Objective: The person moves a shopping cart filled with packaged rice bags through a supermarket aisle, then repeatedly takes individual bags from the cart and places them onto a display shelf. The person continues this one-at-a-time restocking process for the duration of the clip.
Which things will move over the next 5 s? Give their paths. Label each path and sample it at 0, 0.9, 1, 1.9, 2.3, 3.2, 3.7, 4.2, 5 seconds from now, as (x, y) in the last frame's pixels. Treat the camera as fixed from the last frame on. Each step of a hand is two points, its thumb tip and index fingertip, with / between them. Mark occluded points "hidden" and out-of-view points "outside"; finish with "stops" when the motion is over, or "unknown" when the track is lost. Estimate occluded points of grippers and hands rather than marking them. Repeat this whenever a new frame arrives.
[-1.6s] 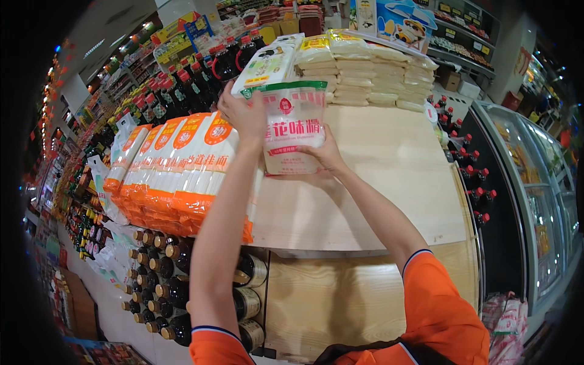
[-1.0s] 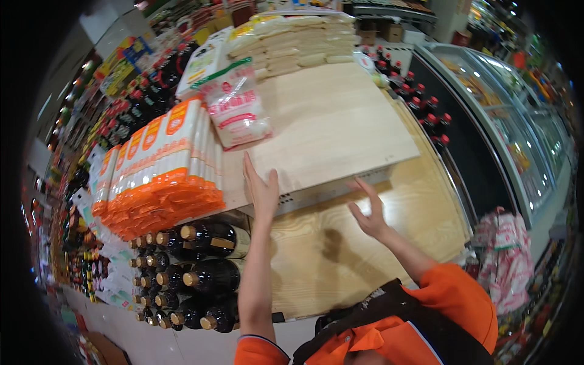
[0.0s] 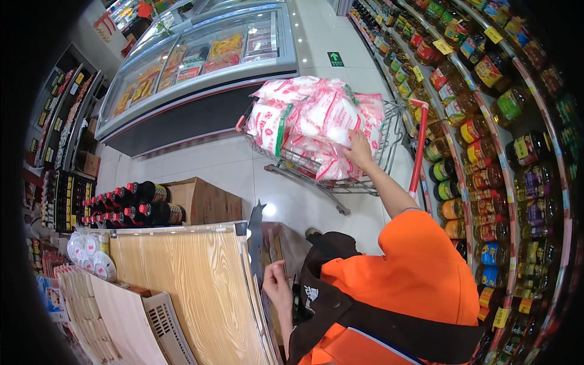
white and pink MSG bag with green top: (332, 117) (195, 214) (183, 236) (227, 329) (229, 330) (229, 331) (217, 323) (195, 339) outside
left hand: (276, 266)/(284, 265) (207, 259)/(221, 231) (198, 277)/(205, 254) (238, 355)/(241, 363) (253, 329)/(249, 341) (254, 338)/(250, 344) (242, 322)/(238, 325) (202, 364)/outside unknown
right hand: (346, 147)/(352, 131) (248, 195)/(235, 170) (238, 222)/(217, 193) (229, 295)/(219, 297) (232, 309)/(227, 310) (236, 307)/(233, 308) (233, 351)/(225, 352) (178, 351)/(176, 351) outside

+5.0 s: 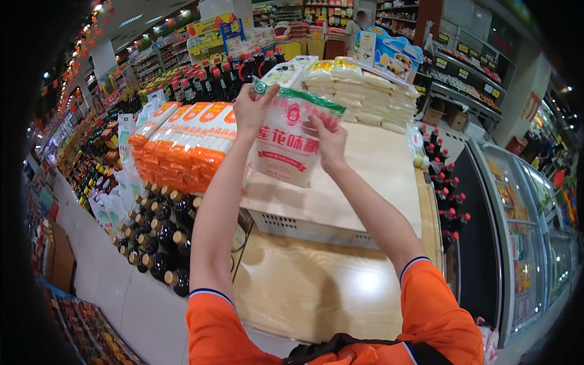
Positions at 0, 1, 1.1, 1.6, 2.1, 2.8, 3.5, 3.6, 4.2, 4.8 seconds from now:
white and pink MSG bag with green top: (292, 135) (283, 137) (284, 136) (284, 125) stops
white and pink MSG bag with green top: hidden hidden hidden outside outside outside (334, 299) (330, 297) (328, 292) (332, 298)
left hand: (277, 93)/(261, 96) (303, 174)/(288, 140) (304, 177)/(288, 143) outside outside outside (307, 267)/(305, 258) (304, 267)/(304, 259) (350, 330)/(343, 327) (340, 340)/(338, 340)
right hand: (313, 120)/(309, 120) (358, 263)/(373, 241) (402, 308)/(417, 293) outside outside outside (366, 324)/(362, 326) (367, 322)/(365, 324) (367, 296)/(366, 302) (369, 302)/(367, 308)

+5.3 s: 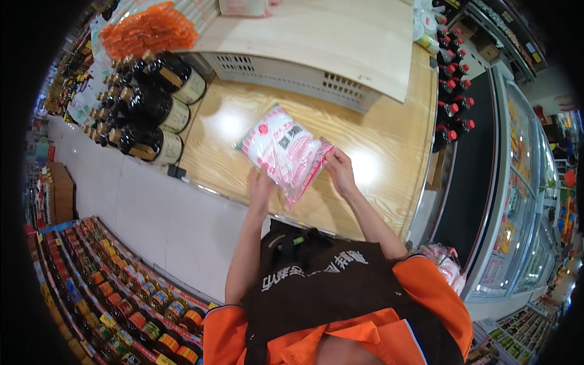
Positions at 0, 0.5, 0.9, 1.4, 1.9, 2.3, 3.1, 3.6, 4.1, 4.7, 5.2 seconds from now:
white and pink MSG bag with green top: (285, 152) (277, 159) (280, 160) (260, 130) outside outside outside stops
white and pink MSG bag with green top: hidden hidden hidden hidden hidden hidden hidden (418, 317) (417, 311) (449, 321) (301, 160)
left hand: (265, 167)/(267, 163) (237, 126)/(254, 130) (248, 123)/(255, 124) (224, 105)/(234, 101) outside (258, 28)/(220, 4) (266, 109)/(251, 82) (367, 286)/(374, 284) (366, 311)/(371, 306) (406, 319)/(407, 331) (281, 138)/(284, 131)
right hand: (326, 154)/(318, 150) (276, 200)/(273, 191) (306, 115)/(303, 119) (295, 127)/(296, 127) outside outside (421, 275)/(429, 278) (403, 327)/(406, 331) (422, 318)/(428, 317) (450, 362)/(457, 349) (322, 207)/(328, 200)

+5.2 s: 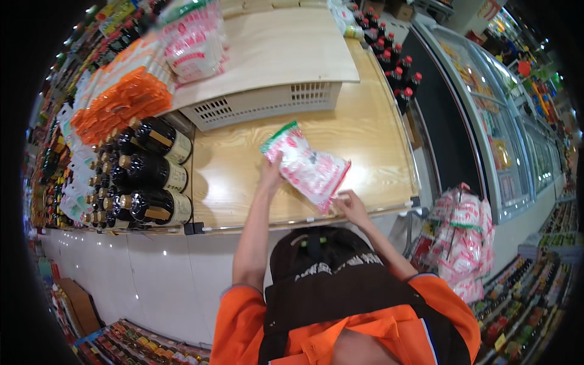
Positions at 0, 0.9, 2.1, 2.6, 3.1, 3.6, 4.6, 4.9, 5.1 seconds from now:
white and pink MSG bag with green top: (306, 167) (301, 154) (292, 129) (175, 37) (174, 40) (177, 39) (192, 43) (193, 42) (189, 44)
left hand: (282, 154)/(280, 150) (291, 184)/(275, 175) (268, 163)/(274, 161) (157, 50)/(154, 49) (231, 69)/(188, 63) (232, 76)/(191, 71) (223, 85)/(187, 70) (228, 80)/(190, 71) (227, 83)/(187, 77)
right hand: (341, 198)/(342, 191) (342, 172)/(339, 174) (318, 143)/(316, 135) (211, 40)/(215, 31) (198, 33)/(214, 15) (222, 54)/(235, 25) (358, 218)/(368, 201) (363, 219)/(375, 203) (371, 232)/(384, 218)

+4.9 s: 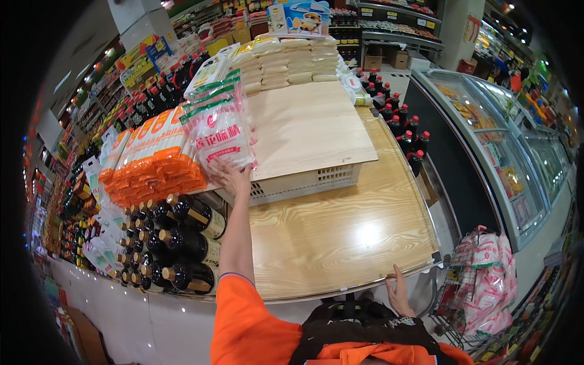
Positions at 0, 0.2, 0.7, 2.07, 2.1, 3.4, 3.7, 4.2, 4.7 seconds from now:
white and pink MSG bag with green top: hidden hidden (497, 289) (480, 252) (474, 248) (350, 212) (358, 217) (346, 250) (350, 230)
left hand: (250, 166)/(213, 158) (249, 169)/(211, 163) (342, 230)/(335, 219) (450, 237)/(456, 229) (441, 235)/(447, 226) (340, 215)/(334, 201) (334, 213)/(330, 200) (320, 266)/(314, 260) (325, 229)/(321, 215)
right hand: (387, 282)/(396, 266) (396, 291)/(406, 277) (461, 304)/(471, 298) (502, 285)/(505, 278) (496, 279)/(499, 273) (382, 241)/(376, 214) (376, 226)/(376, 202) (346, 253)/(340, 248) (341, 204)/(343, 207)

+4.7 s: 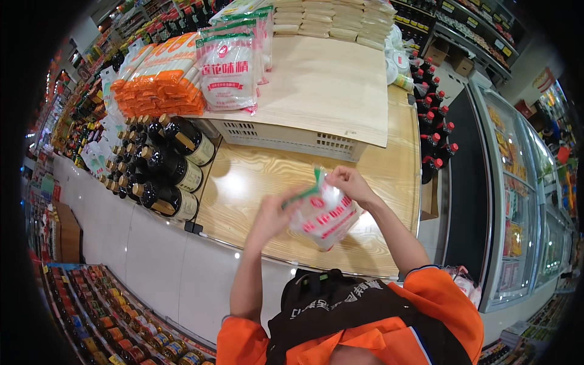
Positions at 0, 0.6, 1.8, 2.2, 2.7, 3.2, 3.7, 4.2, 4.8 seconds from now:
white and pink MSG bag with green top: (321, 210) (317, 205) (343, 193) (331, 145) (300, 6) (285, 16) (292, 15) stops
left hand: (295, 198)/(297, 181) (306, 207)/(298, 200) (317, 189)/(322, 184) (291, 115)/(292, 106) (276, 176)/(274, 169) (287, 179)/(282, 173) (287, 180)/(284, 173) (289, 181)/(288, 171) (395, 313)/(400, 309)
right hand: (325, 178)/(328, 181) (323, 192)/(323, 188) (344, 215)/(347, 198) (333, 167)/(335, 153) (304, 4)/(309, 3) (283, 31)/(298, 19) (290, 46)/(311, 31) (419, 227)/(420, 219) (391, 346)/(396, 345)

